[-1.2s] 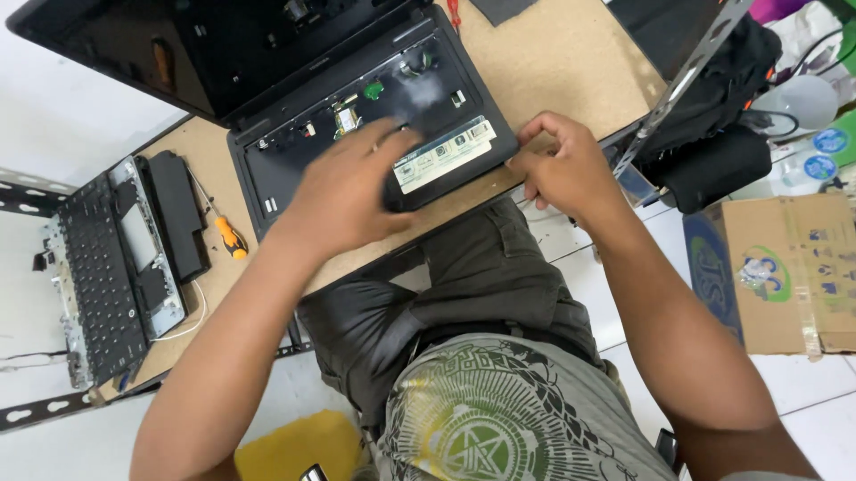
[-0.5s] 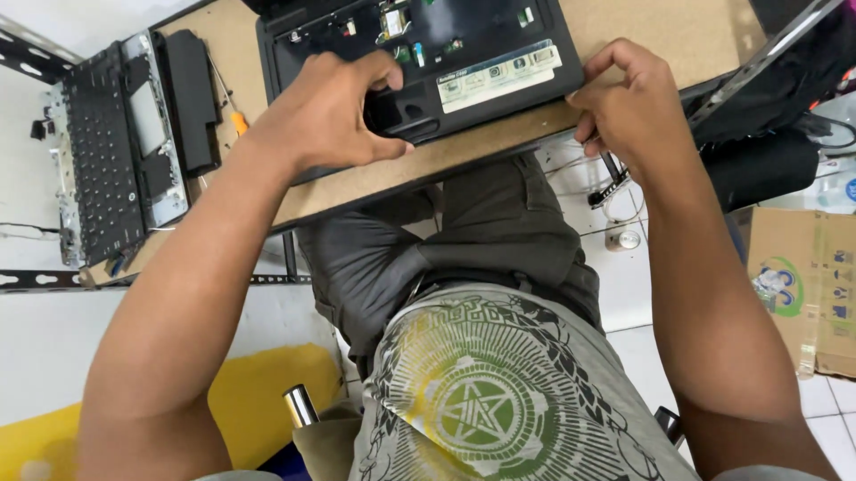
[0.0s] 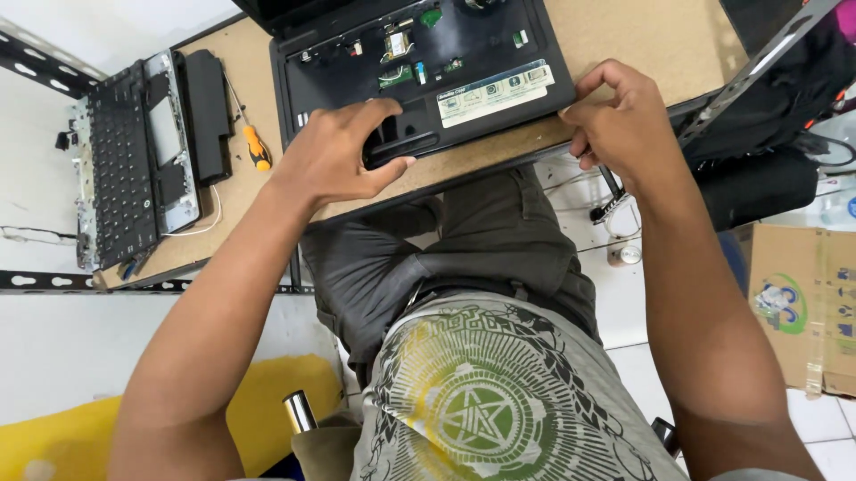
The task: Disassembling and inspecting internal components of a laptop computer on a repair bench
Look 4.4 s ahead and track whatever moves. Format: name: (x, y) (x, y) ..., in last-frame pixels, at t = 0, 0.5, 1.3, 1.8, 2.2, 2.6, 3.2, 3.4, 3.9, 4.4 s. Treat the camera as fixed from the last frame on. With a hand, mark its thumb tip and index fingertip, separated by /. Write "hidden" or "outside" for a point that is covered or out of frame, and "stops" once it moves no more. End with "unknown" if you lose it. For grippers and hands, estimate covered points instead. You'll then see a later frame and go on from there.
black Toshiba laptop: (408, 60) (408, 60) (408, 60) (409, 55) (420, 96) (428, 109) (430, 107) (440, 85) (436, 6) outside
left hand: (407, 161)/(396, 111) (352, 166)/(328, 137) (345, 181)/(306, 166) (326, 188)/(306, 176) (307, 224)/(272, 211) (276, 229)/(233, 214) (274, 222)/(218, 202) (255, 190)/(199, 162) (179, 85)/(138, 55) (185, 26)/outside
right hand: (567, 113)/(575, 104) (562, 114)/(567, 106) (558, 110)/(577, 101) (597, 84)/(602, 61) (666, 98)/(671, 80) (716, 82)/(718, 73) (716, 53)/(723, 43) outside outside outside

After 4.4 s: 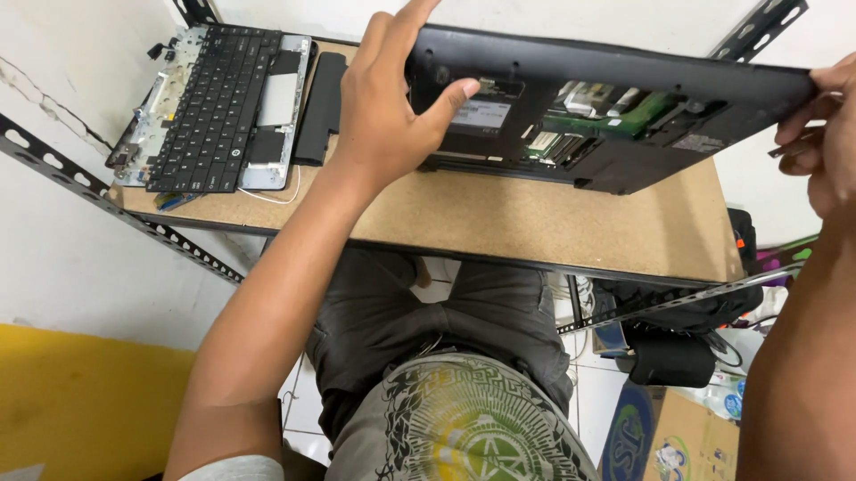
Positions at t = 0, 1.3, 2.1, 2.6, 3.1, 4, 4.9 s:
black Toshiba laptop: (578, 114) (577, 94) (567, 87) (551, 88) (551, 93) (560, 80) (525, 89)
small metal pry tool: (784, 150) (761, 97) (753, 81) (745, 84) (737, 86) (728, 82) hidden
left hand: (472, 78)/outside outside outside outside outside outside (409, 29)/(413, 40)
right hand: (822, 72)/(816, 89) (798, 23)/(789, 53) outside/(781, 35) outside/(763, 42) (774, 13)/(745, 40) outside/(757, 42) (709, 52)/(732, 107)

